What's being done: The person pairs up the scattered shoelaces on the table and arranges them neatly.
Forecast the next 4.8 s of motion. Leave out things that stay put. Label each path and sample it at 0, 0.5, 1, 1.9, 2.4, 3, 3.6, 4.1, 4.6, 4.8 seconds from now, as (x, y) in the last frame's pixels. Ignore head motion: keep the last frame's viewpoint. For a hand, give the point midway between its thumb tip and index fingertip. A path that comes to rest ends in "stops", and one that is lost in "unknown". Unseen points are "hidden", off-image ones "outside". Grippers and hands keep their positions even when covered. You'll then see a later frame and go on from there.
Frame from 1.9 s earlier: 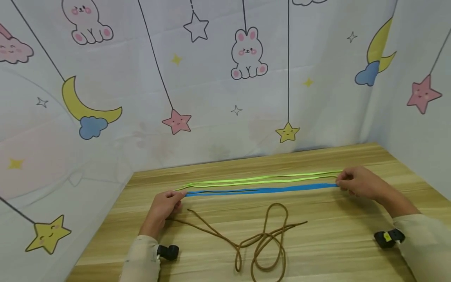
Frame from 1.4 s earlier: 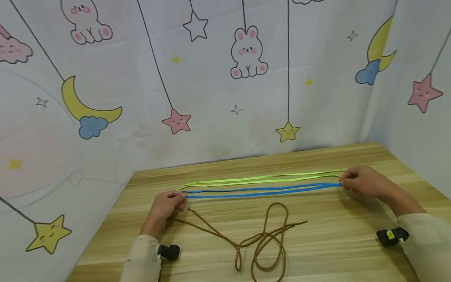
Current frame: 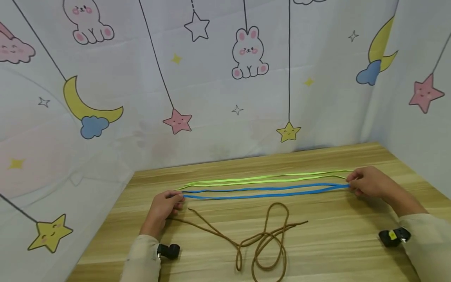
brown shoelace: (254, 237) (254, 237) (254, 237) (254, 237) (254, 237) (254, 237) (254, 238) (252, 249) (255, 234) (255, 225)
brown shoelace: (282, 204) (282, 204) (282, 204) (282, 204) (282, 204) (282, 204) (282, 204) (279, 216) (282, 220) (282, 220)
left hand: (180, 193) (178, 193) (175, 191) (177, 190) (192, 190) (218, 201) (243, 238) (242, 249) (247, 230) (247, 222)
right hand: (342, 183) (344, 182) (347, 179) (341, 176) (315, 181) (294, 200) (272, 230) (272, 247) (269, 249) (266, 249)

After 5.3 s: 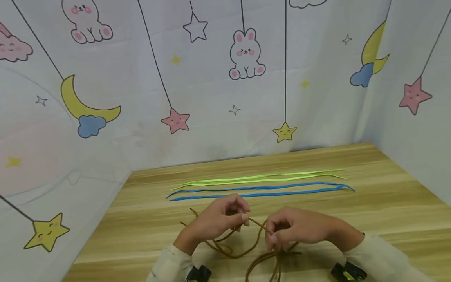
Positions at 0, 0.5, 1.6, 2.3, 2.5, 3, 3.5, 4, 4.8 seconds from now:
brown shoelace: (256, 222) (263, 223) (269, 207) (265, 186) (264, 179) (264, 174) (265, 171) (269, 167) (268, 166)
left hand: (244, 212) (242, 212) (232, 217) (205, 203) (198, 196) (181, 184) (176, 182) (171, 180) (171, 180)
right hand: (268, 237) (286, 229) (313, 198) (317, 179) (318, 175) (320, 171) (323, 168) (335, 159) (343, 152)

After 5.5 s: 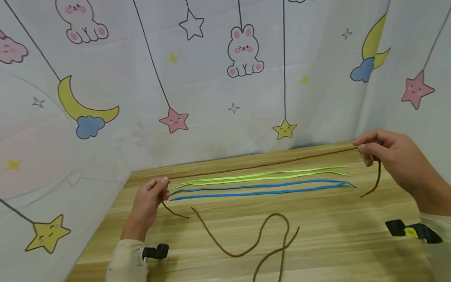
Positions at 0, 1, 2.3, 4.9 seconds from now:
brown shoelace: (268, 164) (268, 175) (267, 186) (267, 201)
left hand: (167, 180) (160, 182) (152, 195) (149, 204)
right hand: (350, 144) (351, 153) (358, 174) unknown

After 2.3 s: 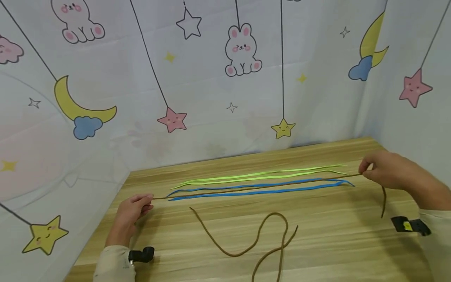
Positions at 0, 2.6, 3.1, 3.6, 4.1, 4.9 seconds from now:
brown shoelace: (265, 186) (266, 200) stops
left hand: (151, 194) (148, 204) (146, 205) (146, 202) (161, 197) (188, 206)

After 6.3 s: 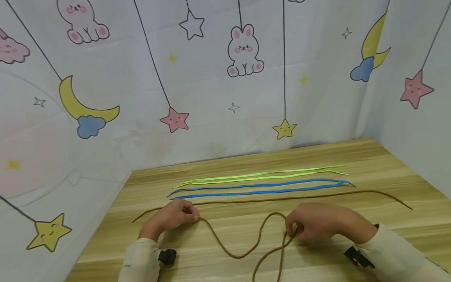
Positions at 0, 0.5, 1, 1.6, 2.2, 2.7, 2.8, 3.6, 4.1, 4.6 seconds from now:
brown shoelace: (280, 214) (280, 214) (281, 215) (282, 214) (278, 209) (272, 211) (271, 211) (265, 214) (262, 214) hidden
left hand: (194, 215) (196, 213) (193, 209) (184, 208) (175, 207) (170, 207) (169, 207) (155, 211) (150, 214) unknown
right hand: (289, 236) (291, 240) (293, 243) (302, 237) (300, 219) (312, 213) (315, 213) (335, 199) (346, 197) unknown

